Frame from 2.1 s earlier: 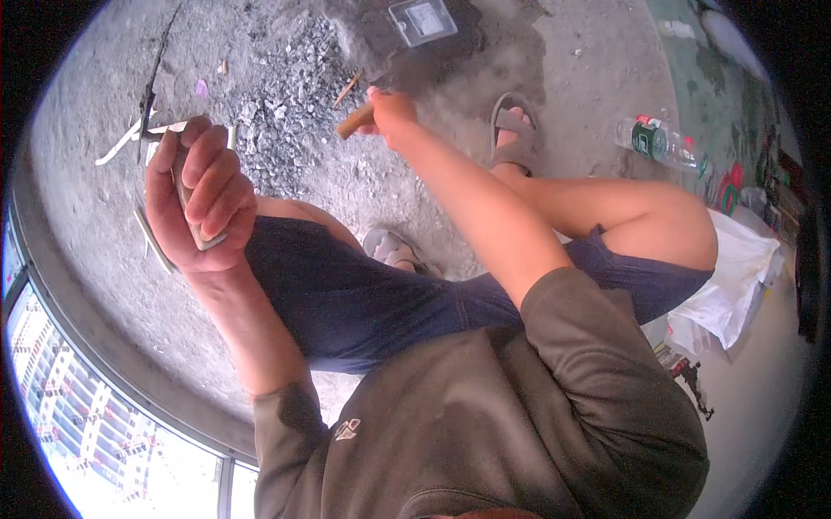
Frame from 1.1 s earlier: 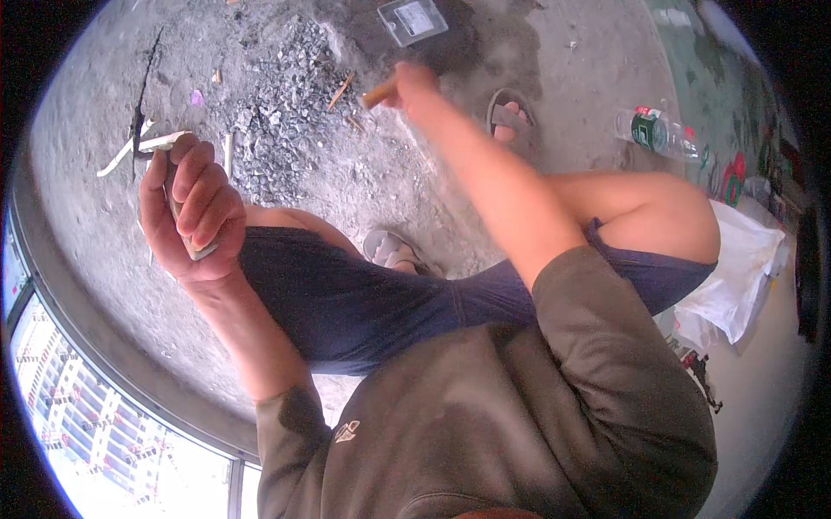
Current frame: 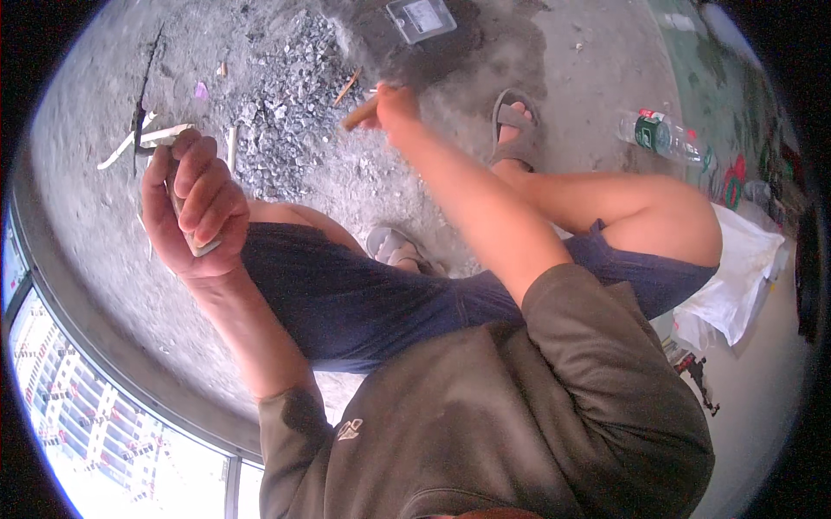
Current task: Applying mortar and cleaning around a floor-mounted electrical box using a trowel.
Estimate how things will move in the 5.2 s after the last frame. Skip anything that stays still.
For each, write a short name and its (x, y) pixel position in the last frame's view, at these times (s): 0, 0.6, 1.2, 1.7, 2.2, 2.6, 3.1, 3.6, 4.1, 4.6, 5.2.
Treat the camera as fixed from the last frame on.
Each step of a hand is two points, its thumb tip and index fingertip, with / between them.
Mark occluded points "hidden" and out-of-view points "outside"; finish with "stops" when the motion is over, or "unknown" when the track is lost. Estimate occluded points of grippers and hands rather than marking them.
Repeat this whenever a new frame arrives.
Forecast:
wide rectangular trowel with gray-brown handle: (139, 114) (134, 123) (140, 123) (130, 130) (132, 129) (136, 121) (134, 129) (136, 124) (140, 117) (138, 118) (142, 110)
narrow trowel with tan wooden handle: (392, 82) (388, 79) (388, 92) (383, 39) (396, 59) (402, 63) (398, 57) (391, 52) (399, 56) (393, 65) (409, 66)
left hand: (160, 148)/(174, 162) (156, 162)/(172, 165) (166, 143)/(184, 148) (159, 158)/(176, 158) (159, 154)/(176, 154) (161, 143)/(179, 153) (160, 146)/(176, 154) (162, 144)/(178, 154) (167, 136)/(181, 147) (166, 135)/(179, 149) (171, 129)/(184, 142)
right hand: (380, 80)/(376, 96) (371, 80)/(368, 95) (392, 119)/(407, 118) (383, 65)/(397, 61) (408, 89)/(411, 89) (408, 90)/(422, 88) (414, 88)/(417, 88) (399, 84)/(403, 83) (403, 82)/(417, 78) (394, 87)/(413, 85) (417, 92)/(426, 94)

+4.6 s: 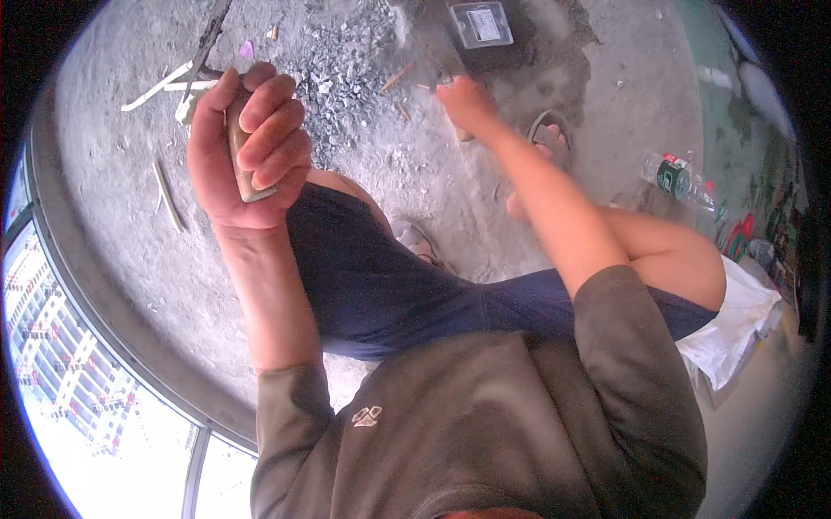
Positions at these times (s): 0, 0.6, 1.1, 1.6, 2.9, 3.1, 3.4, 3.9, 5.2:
wide rectangular trowel with gray-brown handle: (205, 45) (211, 38) (218, 34) (224, 26) (231, 27) (229, 28) (247, 17) (228, 29) (199, 55)
narrow trowel with tan wooden handle: (440, 65) (456, 69) (449, 56) (451, 67) (460, 71) (462, 101) (452, 72) (460, 91) (451, 54)
left hand: (228, 73)/(243, 89) (235, 68)/(250, 83) (235, 70)/(252, 85) (243, 60)/(259, 76) (248, 58)/(262, 75) (244, 60)/(257, 79) (262, 48)/(274, 71) (246, 58)/(261, 72) (217, 83)/(232, 100)
right hand: (438, 87)/(455, 89) (459, 96)/(467, 99) (444, 87)/(450, 82) (452, 93)/(464, 96) (454, 101)/(465, 97) (463, 126)/(477, 129) (455, 97)/(466, 95) (463, 115)/(465, 119) (451, 76)/(456, 75)

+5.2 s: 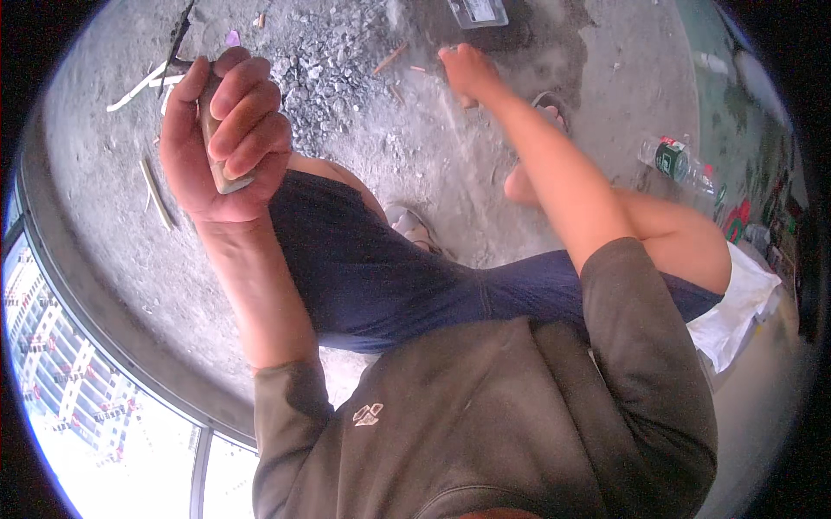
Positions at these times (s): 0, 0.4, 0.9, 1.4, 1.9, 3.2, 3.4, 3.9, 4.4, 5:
wide rectangular trowel with gray-brown handle: (180, 34) (169, 47) (182, 34) (203, 11) (216, 2) (414, 47) (442, 78) (453, 96) (464, 84) (431, 58)
narrow trowel with tan wooden handle: (443, 35) (446, 48) (453, 56) (451, 53) (471, 72) (502, 20) (498, 22) (485, 42) (500, 46) (491, 59)
left hand: (199, 62)/(216, 78) (189, 71)/(205, 87) (202, 62)/(219, 76) (219, 43)/(235, 58) (236, 33)/(249, 48) (418, 116)/(415, 131) (443, 151)/(436, 164) (456, 145)/(448, 163) (471, 132)/(462, 145) (452, 102)/(445, 113)
right hand: (444, 57)/(448, 57) (437, 70)/(454, 75) (451, 83)/(455, 82) (450, 78)/(462, 80) (465, 91)/(474, 100) (529, 52)/(494, 64) (523, 56)/(492, 72) (511, 65)/(492, 89) (523, 70)/(510, 96) (510, 74)/(503, 104)

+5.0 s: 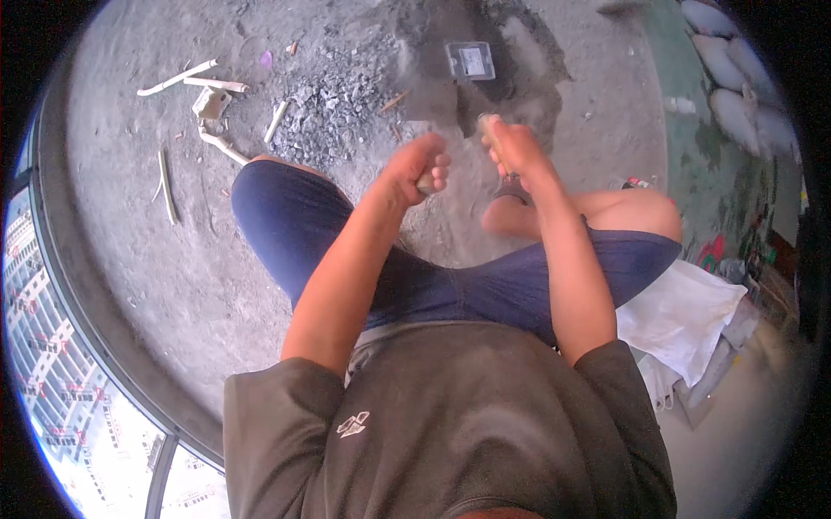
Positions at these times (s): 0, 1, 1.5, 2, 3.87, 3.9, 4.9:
wide rectangular trowel with gray-brown handle: (431, 104) (408, 104) (443, 112) (475, 117) (431, 44) (433, 46) (445, 84)
narrow trowel with tan wooden handle: (478, 108) (538, 92) (543, 117) (536, 144) (512, 56) (519, 56) (517, 49)
left hand: (444, 141)/(437, 149) (378, 158)/(351, 166) (406, 162)/(390, 163) (428, 165)/(416, 166) (458, 101)/(449, 118) (457, 101)/(447, 118) (456, 146)/(448, 159)
right hand: (491, 121)/(484, 145) (604, 99)/(626, 119) (608, 121)/(638, 127) (595, 136)/(621, 136) (543, 112)/(537, 123) (546, 111)/(539, 123) (540, 111)/(532, 116)

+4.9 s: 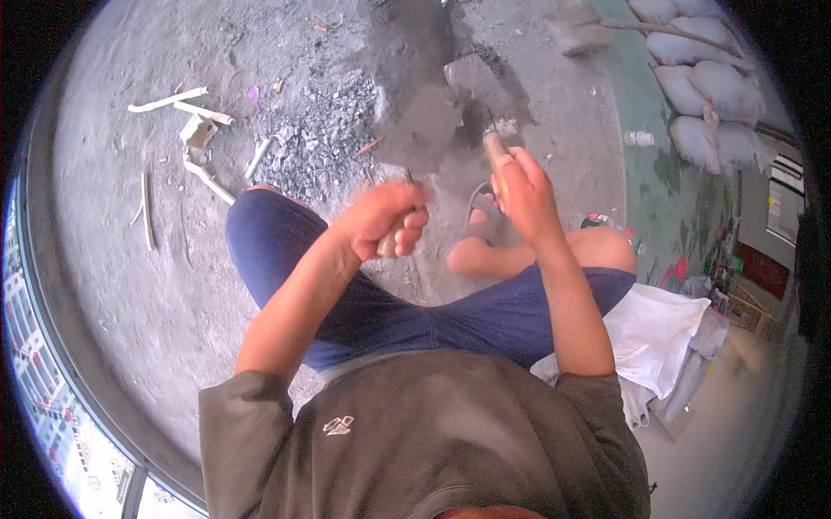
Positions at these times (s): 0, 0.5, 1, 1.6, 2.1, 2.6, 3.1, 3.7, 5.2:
wide rectangular trowel with gray-brown handle: (421, 134) (378, 138) (413, 158) (403, 129) (434, 137) (442, 136) (439, 129) (395, 121) (395, 94)
narrow trowel with tan wooden handle: (486, 101) (489, 125) (489, 165) (497, 77) (490, 77) (498, 76) (494, 106) (487, 99) (477, 176)
left hand: (428, 191)/(420, 203) (358, 198)/(341, 208) (373, 210)/(362, 211) (408, 200)/(396, 210) (444, 202)/(433, 211) (448, 199)/(438, 211) (448, 189)/(440, 201) (405, 178)/(398, 196) (421, 149)/(412, 167)
right hand: (503, 158)/(496, 162) (551, 153)/(547, 165) (562, 178)/(563, 182) (559, 133)/(542, 142) (534, 141)/(525, 151) (536, 145)/(530, 156) (514, 169)/(512, 176) (515, 176)/(526, 153) (524, 241)/(542, 204)

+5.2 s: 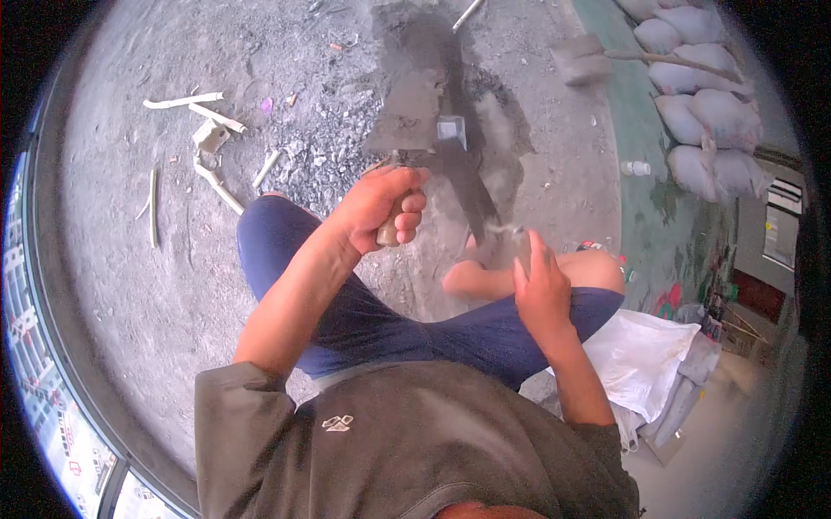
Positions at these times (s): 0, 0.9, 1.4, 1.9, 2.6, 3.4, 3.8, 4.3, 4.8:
wide rectangular trowel with gray-brown handle: (404, 119) (402, 156) (414, 173) (408, 176) (416, 174) (423, 180) (420, 180) stops
narrow trowel with tan wooden handle: (475, 201) (496, 194) (473, 199) (450, 179) (470, 186) (456, 178) (469, 197) (432, 167) (461, 184)
left hand: (425, 173)/(415, 189) (416, 186)/(411, 188) (429, 204)/(425, 206) (419, 210)/(415, 214) (427, 206)/(426, 210) (434, 214)/(431, 216) (430, 211)/(429, 213) (413, 212)/(409, 214) (425, 210)/(421, 212)
right hand: (517, 264)/(536, 229) (503, 260)/(511, 231) (492, 244)/(495, 232) (466, 210)/(467, 206) (481, 218)/(481, 202) (470, 211)/(469, 199) (482, 222)/(484, 219) (449, 192)/(454, 186) (474, 215)/(479, 211)

